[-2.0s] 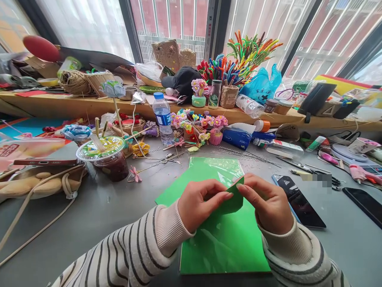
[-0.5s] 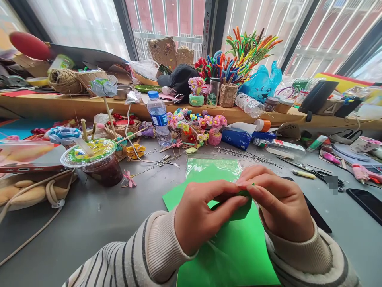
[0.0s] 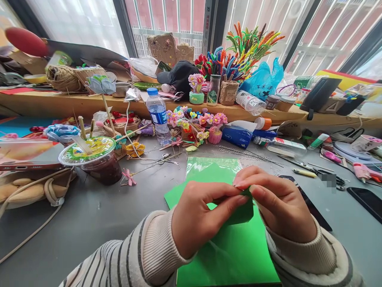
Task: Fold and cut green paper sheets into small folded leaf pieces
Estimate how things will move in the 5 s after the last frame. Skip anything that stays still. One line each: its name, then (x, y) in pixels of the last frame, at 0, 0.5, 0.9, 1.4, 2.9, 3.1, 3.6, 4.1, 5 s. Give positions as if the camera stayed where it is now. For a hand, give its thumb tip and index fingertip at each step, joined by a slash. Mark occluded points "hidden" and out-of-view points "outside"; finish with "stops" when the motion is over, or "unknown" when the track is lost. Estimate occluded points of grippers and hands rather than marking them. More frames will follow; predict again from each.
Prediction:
folded green paper sheet: (215, 203) (215, 205) (214, 205) (216, 205) (216, 207) (216, 207) (217, 209) (219, 209) (218, 205)
left hand: (246, 201)/(247, 208) (245, 201)/(249, 207) (243, 199)/(248, 204) (244, 202)/(248, 208) (243, 203)/(253, 198) (243, 204)/(254, 199) (245, 206)/(256, 201) (245, 208)/(244, 212) (229, 185)/(229, 192)
right hand: (254, 191)/(244, 191) (251, 187)/(244, 192) (252, 189)/(242, 186) (252, 192)/(242, 189) (252, 192)/(244, 191) (254, 192)/(246, 193) (258, 189)/(247, 196) (256, 181)/(253, 190) (239, 180)/(242, 185)

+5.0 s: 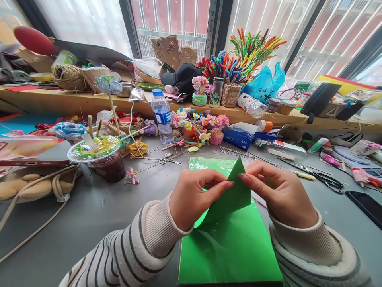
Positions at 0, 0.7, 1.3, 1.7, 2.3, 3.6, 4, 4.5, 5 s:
folded green paper sheet: (222, 203) (221, 200) (221, 200) (220, 200) (223, 204) (223, 206) (224, 209) (223, 207) (213, 196)
left hand: (232, 185)/(232, 191) (228, 183)/(229, 187) (228, 184)/(229, 187) (228, 184)/(231, 187) (231, 188)/(232, 195) (232, 191)/(234, 200) (232, 191)/(232, 199) (232, 188)/(236, 191) (219, 178)/(222, 175)
right hand: (243, 180)/(245, 184) (231, 175)/(234, 180) (231, 175)/(235, 180) (232, 176)/(236, 180) (236, 171)/(239, 177) (235, 173)/(239, 183) (245, 167)/(238, 169) (234, 178)/(238, 180) (231, 182)/(229, 179)

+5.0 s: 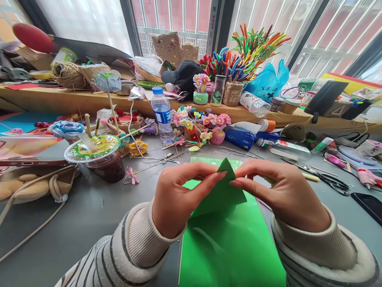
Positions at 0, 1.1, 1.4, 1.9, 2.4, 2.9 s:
left hand: (221, 181)/(225, 177) (226, 184)/(230, 178) (222, 186)/(229, 183) (224, 188)/(232, 186) (224, 188)/(229, 191) (226, 189)/(230, 187)
right hand: (234, 185)/(232, 181) (238, 185)/(237, 186) (235, 190)/(234, 191) (234, 192)/(230, 192) (230, 193)/(226, 194) (231, 191)/(227, 191)

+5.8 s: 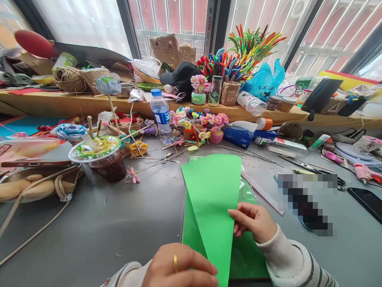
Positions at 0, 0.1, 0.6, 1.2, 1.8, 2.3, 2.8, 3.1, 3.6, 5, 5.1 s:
folded green paper sheet: (215, 203) (216, 206) (223, 200) (223, 189) (223, 192) (215, 208) (221, 198) (226, 194) (222, 196) (215, 201) (215, 201)
left hand: outside/(219, 285) (201, 255)/(201, 258) (219, 227)/(212, 227) (222, 208)/(213, 217) (224, 211)/(212, 220) (209, 214)/(205, 225) (205, 223)/(199, 233) (202, 202)/(198, 208) (199, 204)/(193, 209) (194, 185)/(190, 188) (193, 185)/(190, 187)
right hand: (229, 211)/(239, 220) (231, 212)/(239, 221) (240, 197)/(245, 206) (229, 240)/(233, 256) (229, 253)/(236, 263) (240, 243)/(232, 248) (243, 193)/(244, 192) (247, 192)/(249, 191) (256, 186)/(258, 187) stops

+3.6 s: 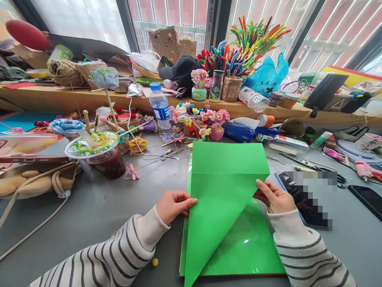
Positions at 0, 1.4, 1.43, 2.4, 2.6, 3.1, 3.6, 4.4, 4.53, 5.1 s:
folded green paper sheet: (222, 193) (216, 198) (216, 198) (213, 199) (214, 201) (211, 210) (215, 193) (226, 214) (225, 214) (229, 216)
left hand: (200, 201)/(193, 206) (194, 182)/(190, 185) (194, 182)/(190, 184) (198, 180)/(199, 179) (197, 180)/(199, 180) (194, 183)/(199, 181) (193, 176)/(194, 166) (207, 238)/(215, 209) (213, 228)/(212, 195) (217, 225)/(221, 194)
right hand: (257, 184)/(258, 184) (258, 183)/(258, 184) (258, 182)/(258, 184) (249, 189)/(247, 184) (251, 190)/(249, 187) (254, 194)/(249, 189) (253, 187)/(250, 183) (267, 208)/(261, 200) (259, 215)/(258, 210) (259, 209)/(241, 189)

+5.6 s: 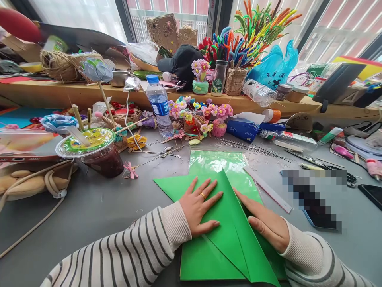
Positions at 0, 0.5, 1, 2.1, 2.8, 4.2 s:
folded green paper sheet: (224, 219) (220, 217) (214, 218) (210, 212) (209, 204) (207, 197)
right hand: (248, 219)/(236, 190) (243, 235)/(233, 196) (226, 242)/(221, 199) (222, 233)/(219, 197) (243, 244)/(236, 210) (245, 238)/(229, 216)

